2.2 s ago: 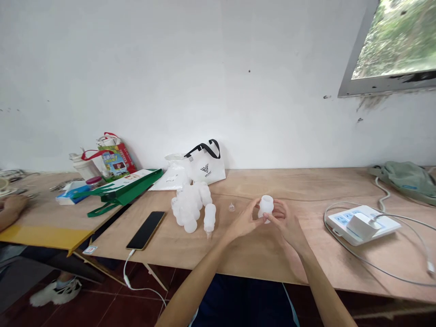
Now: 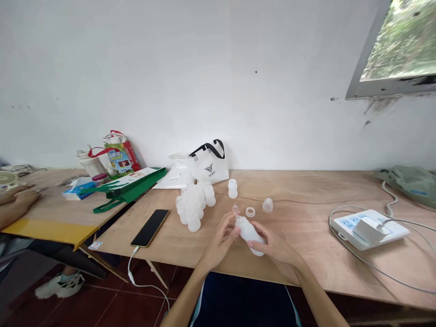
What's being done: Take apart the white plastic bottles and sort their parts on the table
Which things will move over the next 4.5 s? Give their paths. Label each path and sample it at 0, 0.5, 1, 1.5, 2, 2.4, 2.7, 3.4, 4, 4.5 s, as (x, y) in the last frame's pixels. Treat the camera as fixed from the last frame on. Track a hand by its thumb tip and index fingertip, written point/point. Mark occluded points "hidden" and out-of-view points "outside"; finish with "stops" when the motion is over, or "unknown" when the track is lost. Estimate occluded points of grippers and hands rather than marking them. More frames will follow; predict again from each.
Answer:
white plastic bottle: (251, 235) (251, 230) (251, 229) (268, 219) (269, 219) (267, 227) (269, 215) (290, 203) (272, 206) (255, 197)
white plastic screw ring: (240, 223) (241, 223) (240, 222) (258, 211) (259, 211) (255, 217) (248, 212) (257, 206) stops
clear plastic nozzle: (236, 217) (234, 221) (234, 221) (234, 199) (235, 204) (236, 206) (236, 206) (236, 206) (236, 206) (231, 206)
left hand: (241, 229)/(242, 216) (237, 222)/(239, 221) (238, 217)/(238, 219) (231, 199)/(232, 200) (235, 207)/(234, 205) (257, 217)/(259, 213) (249, 202)/(249, 215) (255, 212)/(260, 208) (237, 210)/(235, 200) (233, 212)/(231, 203)
right hand: (248, 243)/(241, 228) (251, 239)/(246, 224) (251, 238)/(246, 221) (263, 226)/(261, 211) (265, 226)/(263, 213) (262, 231)/(257, 219) (275, 219)/(264, 210) (284, 206)/(286, 208) (272, 211)/(278, 202) (254, 200)/(260, 189)

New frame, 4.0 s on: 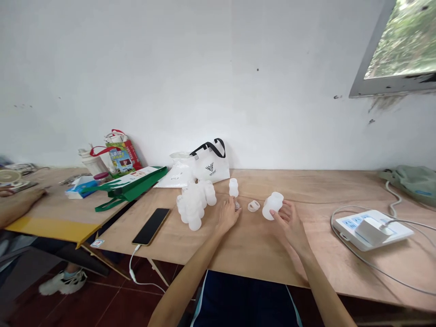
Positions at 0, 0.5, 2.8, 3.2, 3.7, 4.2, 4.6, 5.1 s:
white plastic bottle: (272, 205) (256, 196) (231, 182) stops
left hand: (238, 210)/(235, 200) (233, 211)/(231, 202) (247, 231)/(248, 228) (248, 231)/(248, 229) (241, 228)/(244, 223) (193, 212)/(186, 200) (192, 211)/(189, 202) (192, 211)/(187, 204)
right hand: (273, 211)/(279, 202) (254, 199)/(261, 188) (239, 192)/(241, 185) (267, 210)/(265, 201) (276, 207)/(278, 192) (271, 217)/(269, 207) (271, 216)/(269, 209) (270, 216)/(268, 211)

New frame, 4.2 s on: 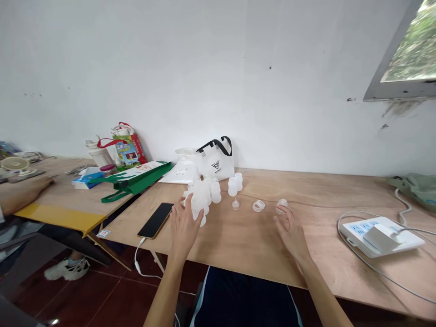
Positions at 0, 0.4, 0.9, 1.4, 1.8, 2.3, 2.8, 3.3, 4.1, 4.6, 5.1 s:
white plastic bottle: (199, 213) (199, 213) (199, 213) (199, 213) (198, 213) (242, 228) (255, 236) (255, 232) (284, 219) (312, 215) (322, 217)
white plastic screw ring: hidden hidden hidden hidden hidden (231, 218) (244, 227) (245, 225) (275, 210) (304, 201) (315, 201)
clear plastic nozzle: hidden hidden hidden hidden hidden hidden hidden hidden (269, 203) (301, 193) (312, 193)
clear domed cap: hidden hidden hidden hidden hidden (227, 214) (237, 223) (238, 221) (235, 193) (251, 191) (284, 202)
left hand: (199, 208)/(193, 195) (198, 207)/(195, 198) (199, 207)/(193, 200) (200, 207)/(196, 198) (201, 207)/(197, 200) (236, 222)/(232, 212) (244, 227)/(242, 220) (244, 226)/(244, 217) (243, 195)/(240, 191) (254, 194)/(253, 185) (285, 206)/(281, 192)
right hand: (277, 217)/(276, 208) (278, 216)/(275, 210) (277, 216)/(274, 211) (277, 217)/(274, 212) (277, 217)/(274, 213) (251, 232)/(249, 216) (248, 235)/(244, 227) (248, 236)/(247, 224) (277, 218)/(279, 210) (305, 208)/(305, 208) (315, 208)/(314, 209)

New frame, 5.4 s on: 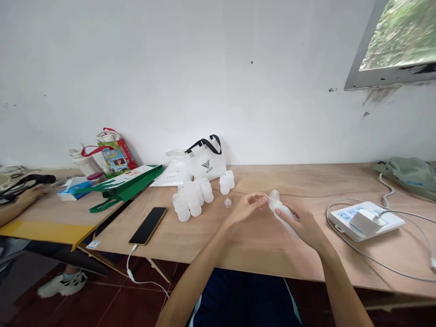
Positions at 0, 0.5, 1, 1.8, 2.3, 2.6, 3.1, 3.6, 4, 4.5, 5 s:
white plastic bottle: (284, 215) (263, 220) (269, 229) (270, 228) (270, 228) (268, 231) (273, 209) (270, 209) (250, 192) (237, 185) (235, 184)
white plastic screw ring: (275, 205) (256, 215) (258, 218) (259, 219) (258, 220) (256, 219) (251, 201) (246, 203) (244, 203) stops
clear plastic nozzle: (269, 200) (251, 212) (247, 209) (229, 196) (229, 200) stops
left hand: (266, 198)/(268, 198) (259, 212)/(257, 214) (253, 205)/(250, 209) (224, 197)/(229, 196) (227, 200)/(230, 195) (258, 227)/(264, 219) (253, 198)/(252, 201) (242, 207)/(245, 206) (240, 209)/(243, 204) (226, 212)/(229, 213) (192, 199)/(189, 190)
right hand: (277, 210)/(275, 210) (261, 219)/(263, 221) (263, 222)/(257, 223) (263, 223)/(263, 228) (260, 222)/(261, 227) (263, 216)/(259, 219) (269, 209)/(271, 204) (268, 208)/(271, 201) (251, 194)/(254, 185) (235, 185)/(237, 180) (241, 191)/(245, 182)

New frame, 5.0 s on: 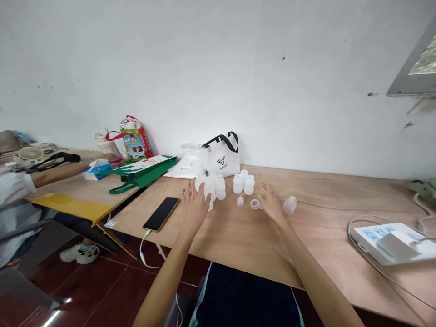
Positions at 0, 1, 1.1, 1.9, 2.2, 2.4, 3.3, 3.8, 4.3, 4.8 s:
white plastic bottle: (207, 196) (267, 238) (264, 233) (268, 226) (329, 216) (321, 217) (278, 224) (277, 226) (285, 230) (285, 230)
white plastic screw ring: hidden (257, 226) (254, 226) (257, 215) (323, 201) (315, 203) (270, 219) (267, 215) (275, 219) (275, 220)
clear plastic nozzle: hidden hidden hidden hidden (320, 191) (311, 195) (264, 215) (256, 210) (238, 187) (241, 196)
clear domed cap: hidden (249, 220) (246, 219) (249, 211) (276, 196) (289, 193) (293, 199) stops
left hand: (207, 193)/(205, 184) (254, 227)/(255, 216) (252, 221)/(250, 219) (249, 205)/(248, 206) (275, 195)/(271, 190) (289, 195)/(289, 190) (272, 215)/(268, 216) (264, 211)/(261, 214) (242, 188)/(241, 187) (239, 197)/(244, 197)
right hand: (256, 192)/(261, 183) (262, 233)/(254, 225) (258, 235)/(254, 225) (265, 226)/(266, 215) (322, 211)/(326, 202) unknown

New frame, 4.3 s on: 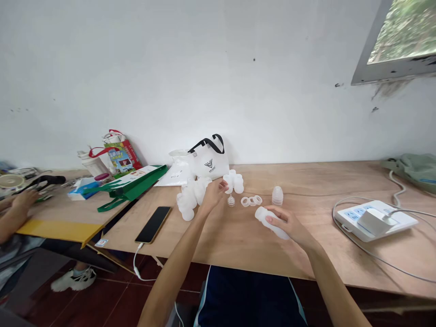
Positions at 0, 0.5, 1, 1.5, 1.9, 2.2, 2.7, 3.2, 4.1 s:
white plastic bottle: (271, 223) (271, 223) (267, 224) (265, 208) (277, 203) (273, 201) (251, 172) (243, 179) (243, 179)
white plastic bottle: (208, 183) (208, 183) (208, 183) (208, 183) (208, 183) (208, 183) (208, 183) (208, 183) (213, 198)
white plastic screw ring: (260, 213) (260, 215) (256, 215) (255, 202) (251, 198) (252, 200) (247, 198) stops
clear plastic nozzle: (226, 187) (231, 196) stops
left hand: (230, 188)/(229, 187) (229, 197)/(233, 196) (257, 223)/(264, 208) (257, 196)/(256, 207) (251, 201)/(252, 196) (253, 205)/(255, 198) (210, 208)/(213, 204) (189, 205)/(190, 200) (193, 206)/(190, 195)
right hand: (266, 216)/(260, 211) (265, 217)/(259, 214) (265, 209)/(258, 209) (266, 211)/(262, 208) (272, 206)/(276, 197) (271, 206)/(275, 198) (252, 173)/(254, 164) (250, 177)/(249, 167) (211, 199)/(214, 189)

